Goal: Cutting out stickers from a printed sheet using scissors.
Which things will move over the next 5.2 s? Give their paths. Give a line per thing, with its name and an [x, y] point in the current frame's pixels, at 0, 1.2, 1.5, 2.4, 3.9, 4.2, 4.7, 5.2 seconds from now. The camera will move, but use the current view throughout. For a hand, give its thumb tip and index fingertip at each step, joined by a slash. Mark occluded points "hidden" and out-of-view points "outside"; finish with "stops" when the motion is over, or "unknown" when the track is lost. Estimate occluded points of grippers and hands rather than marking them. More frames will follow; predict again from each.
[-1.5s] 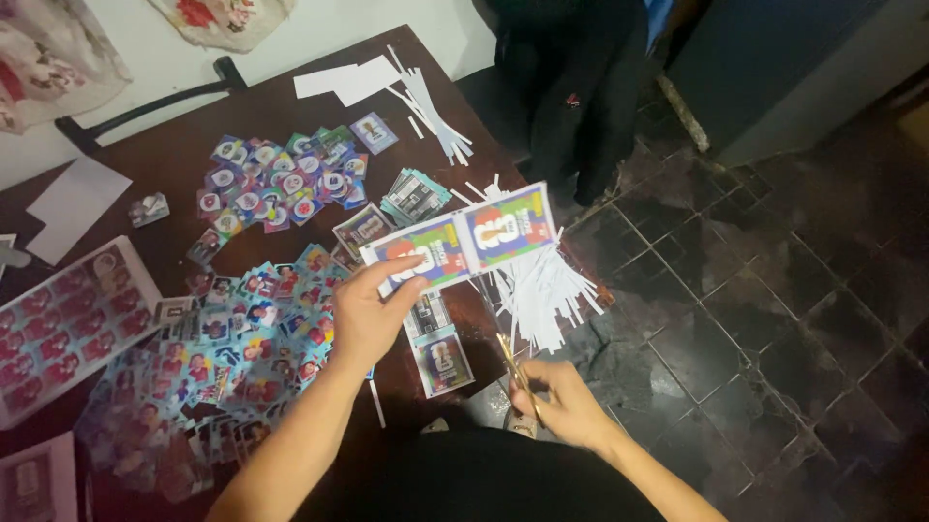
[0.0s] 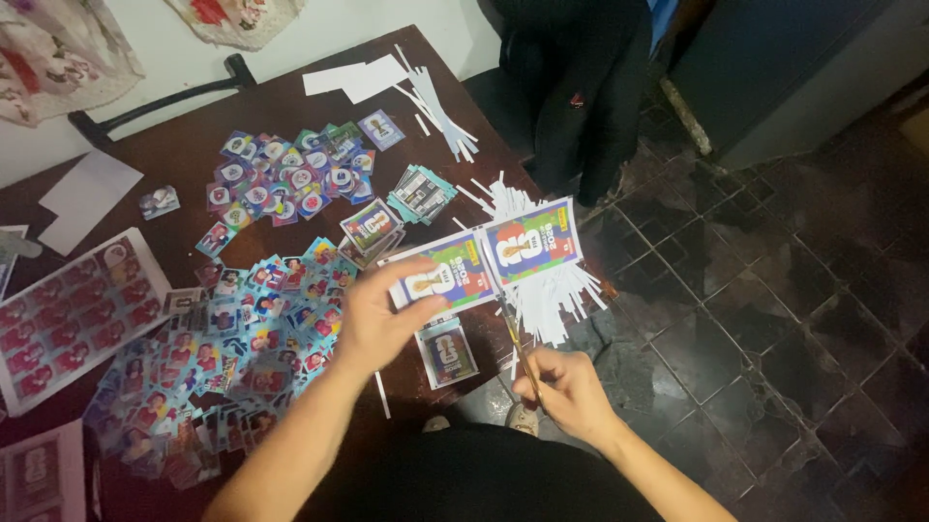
gold-handled scissors: [520, 348] [504, 360] [505, 359] [566, 319] [533, 274] [547, 286] [537, 324] [539, 321]
colorful World Cup logo sticker: [533, 242] [506, 276] [507, 277] [406, 234] [371, 221] stops
colorful World Cup logo sticker: [441, 278] [416, 331] [415, 331] [514, 341] [513, 294] [482, 250] [497, 244] [495, 247]
left hand: [438, 301]/[432, 267] [428, 298]/[470, 272] [429, 301]/[473, 275] [392, 269]/[382, 251] [470, 314]/[471, 292] [452, 284]/[449, 254] [468, 281]/[464, 259] [470, 284]/[465, 261]
right hand: [513, 383]/[525, 390] [511, 414]/[535, 414] [508, 407]/[531, 412] [534, 367]/[539, 363] [533, 316]/[553, 316] [539, 329]/[543, 336] [535, 363]/[531, 368] [538, 367]/[538, 373]

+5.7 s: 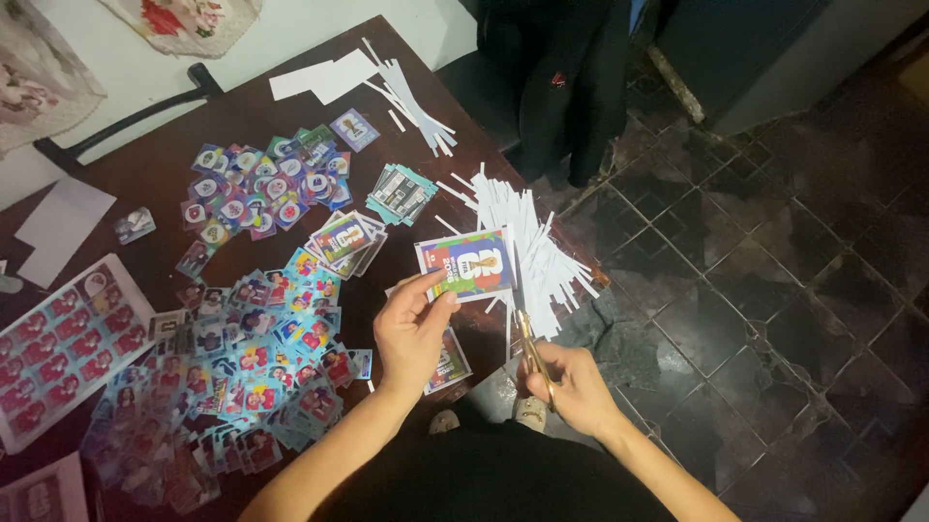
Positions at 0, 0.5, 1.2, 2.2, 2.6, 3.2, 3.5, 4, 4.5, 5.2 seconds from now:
gold-handled scissors: [525, 328] [527, 331] [526, 331] [539, 342] [522, 379] [535, 332] [556, 269] [575, 232] [541, 270] [501, 338]
colorful World Cup logo sticker: [467, 265] [464, 265] [468, 268] [338, 252] [336, 236] stops
colorful World Cup logo sticker: [449, 361] [449, 361] [449, 361] [449, 361] [449, 361] [438, 324] [490, 271] [477, 261] [453, 267] [425, 260]
teal and black barcode sticker: [419, 318] [419, 318] [419, 318] [419, 318] [419, 318] [403, 279] [416, 270] [378, 264] [375, 264] [331, 291]
left hand: [450, 300]/[445, 274] [449, 299]/[442, 273] [453, 302]/[446, 277] [353, 274]/[333, 261] [420, 335]/[399, 283] [394, 291]/[386, 278] [408, 285]/[397, 277] [349, 298]/[354, 254] [462, 282]/[453, 256] [439, 273]/[435, 250]
right hand: [528, 381]/[530, 380] [523, 379]/[529, 383] [518, 372]/[531, 382] [538, 372]/[547, 388] [514, 406]/[526, 410] [517, 363]/[534, 367] [512, 311]/[524, 305] [519, 291]/[533, 281] [517, 328]/[525, 324] [492, 392]/[504, 381]

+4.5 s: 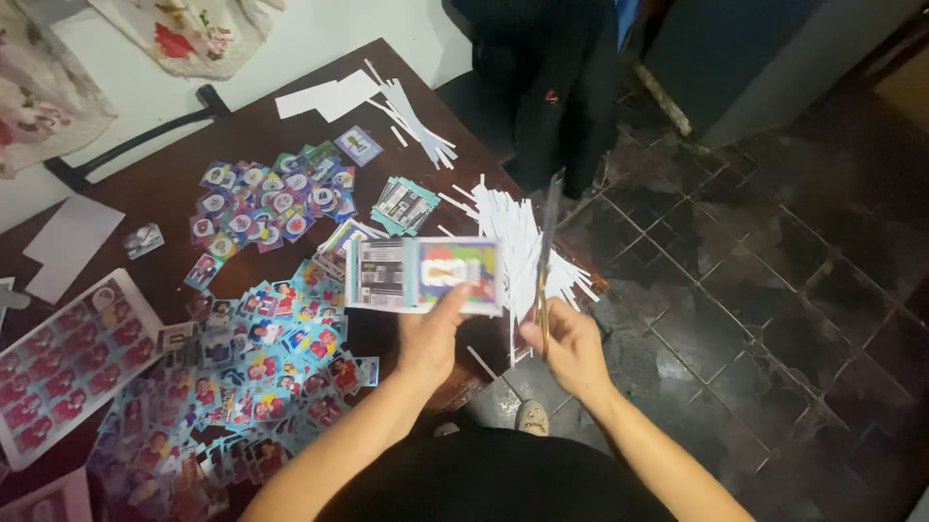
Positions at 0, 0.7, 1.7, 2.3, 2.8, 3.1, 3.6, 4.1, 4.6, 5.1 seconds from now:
gold-handled scissors: [543, 276] [506, 341] [508, 341] [512, 347] [516, 340] [522, 338] [527, 335] [565, 236] [536, 225] [549, 231]
colorful World Cup logo sticker: [457, 274] [431, 267] [438, 268] [438, 269] [454, 276] [460, 275] [472, 274] [473, 324] [415, 361] [399, 308]
teal and black barcode sticker: [382, 273] [340, 299] [347, 300] [346, 299] [361, 298] [367, 296] [384, 286] [483, 253] [489, 329] [488, 291]
left hand: [467, 289]/[457, 263] [445, 279]/[440, 258] [449, 282]/[439, 261] [449, 281]/[442, 260] [464, 293]/[459, 273] [470, 291]/[468, 274] [481, 289]/[480, 276] [467, 316]/[469, 294] [403, 356]/[412, 341] [382, 327]/[378, 273]
right hand: [521, 332]/[529, 329] [499, 394]/[510, 385] [506, 392]/[517, 389] [504, 388]/[521, 395] [507, 383]/[521, 389] [513, 377]/[520, 384] [519, 367]/[521, 376] [546, 291]/[550, 290] [541, 277]/[529, 274] [533, 290]/[541, 287]

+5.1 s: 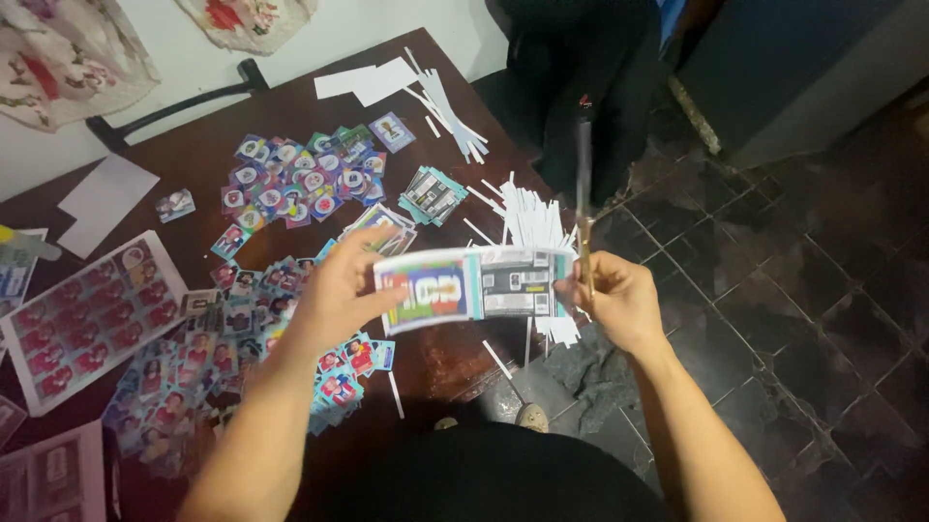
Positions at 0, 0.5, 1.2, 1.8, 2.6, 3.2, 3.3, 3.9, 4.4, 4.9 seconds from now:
gold-handled scissors: [585, 229] [592, 228] [552, 328] [554, 329] [556, 333] [553, 330] [553, 330] [569, 278] [554, 244] [531, 345]
colorful World Cup logo sticker: [427, 290] [429, 279] [410, 263] [413, 270] [412, 272] [415, 278] [417, 277] [423, 268] [508, 240] [434, 148]
teal and black barcode sticker: [518, 283] [526, 281] [499, 251] [505, 260] [506, 260] [508, 273] [510, 273] [485, 288] [509, 324] [459, 245]
left hand: [411, 307]/[412, 253] [415, 297]/[418, 275] [397, 279]/[399, 258] [402, 286]/[404, 264] [401, 287]/[404, 265] [404, 294]/[408, 274] [405, 294]/[409, 274] [406, 272]/[413, 258] [477, 299]/[482, 268] [441, 249]/[426, 202]
right hand: [563, 286]/[571, 285] [565, 289]/[577, 288] [548, 383]/[549, 381] [554, 384]/[550, 380] [550, 379]/[553, 387] [545, 376]/[548, 385] [546, 371]/[548, 380] [549, 324]/[564, 328] [522, 280]/[523, 277] [535, 395]/[536, 390]

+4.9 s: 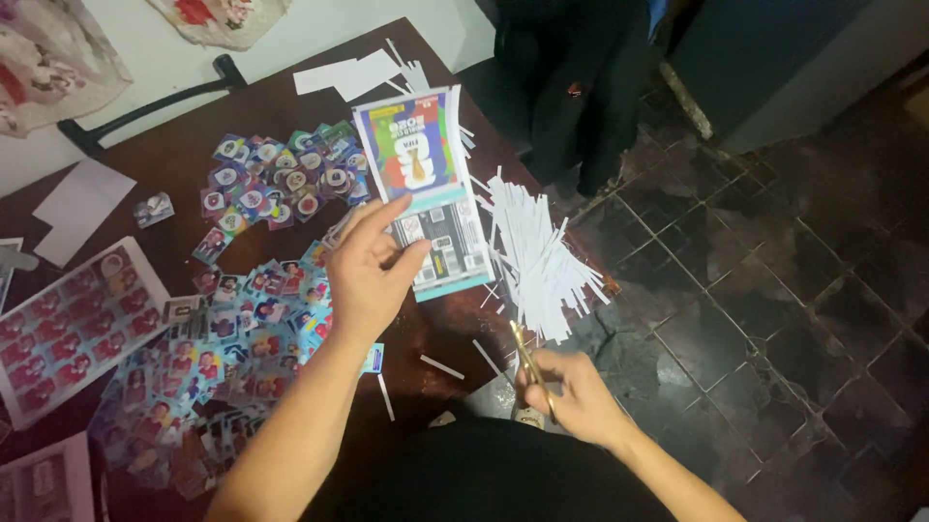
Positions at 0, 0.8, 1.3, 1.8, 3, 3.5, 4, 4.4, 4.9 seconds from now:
gold-handled scissors: [521, 342] [521, 331] [523, 333] [523, 335] [533, 341] [540, 329] stops
colorful World Cup logo sticker: [412, 145] [438, 149] [432, 147] [432, 154] [474, 199] [496, 223] [496, 222] [507, 237] [504, 239]
teal and black barcode sticker: [443, 244] [461, 253] [460, 255] [461, 261] [489, 300] [499, 323] [501, 322] [507, 339] [504, 339]
left hand: [424, 249]/[407, 201] [446, 257]/[430, 205] [444, 256]/[428, 203] [445, 262]/[430, 210] [469, 302]/[461, 248] [484, 323]/[479, 269] [484, 323]/[481, 269] [490, 339]/[491, 285] [489, 340]/[488, 286]
right hand: [526, 393]/[528, 386] [533, 389]/[532, 388] [525, 388]/[534, 393] [526, 389]/[534, 394] [522, 369]/[527, 376] [530, 357]/[522, 357] [525, 354]/[527, 362] [530, 354]/[529, 357] [527, 351]/[525, 351]

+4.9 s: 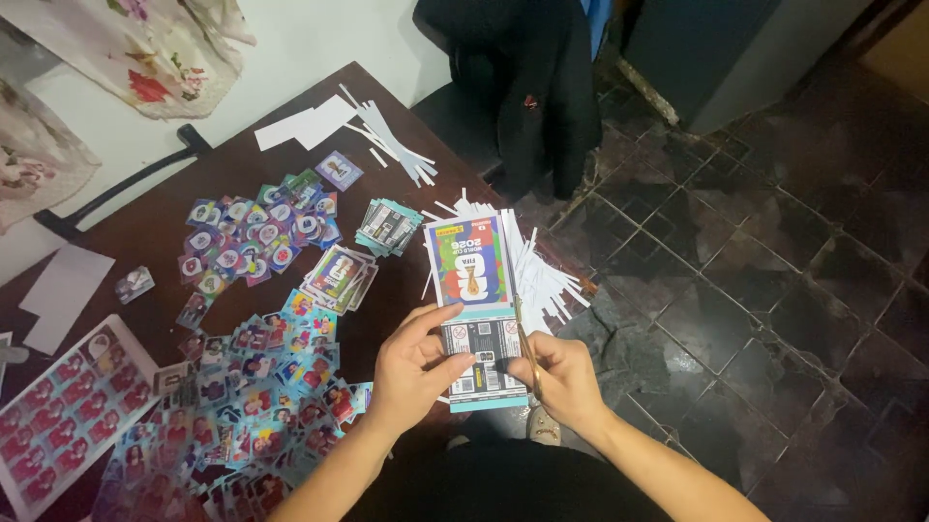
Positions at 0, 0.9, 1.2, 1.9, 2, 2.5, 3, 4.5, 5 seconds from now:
gold-handled scissors: [524, 338] [529, 345] [508, 376] [495, 380] [496, 380] [500, 380] [496, 380] hidden hidden
colorful World Cup logo sticker: [469, 261] [432, 256] [456, 277] [475, 294] [475, 294] [478, 300] [476, 297] [336, 291] [320, 304]
teal and black barcode sticker: [483, 358] [402, 341] [391, 353] [404, 361] [404, 361] [401, 365] [399, 364] [407, 261] [372, 256]
left hand: [468, 361]/[460, 309] [399, 326]/[400, 281] [394, 340]/[421, 288] [406, 352]/[438, 300] [408, 352]/[438, 301] [407, 352]/[442, 303] [406, 352]/[439, 303] [397, 266]/[363, 277] [363, 259]/[351, 257]
right hand: [510, 366]/[511, 365] [539, 387]/[550, 391] [535, 432]/[553, 417] [521, 433]/[534, 420] [522, 435]/[536, 421] [520, 436]/[539, 435] [518, 428]/[543, 432] unknown

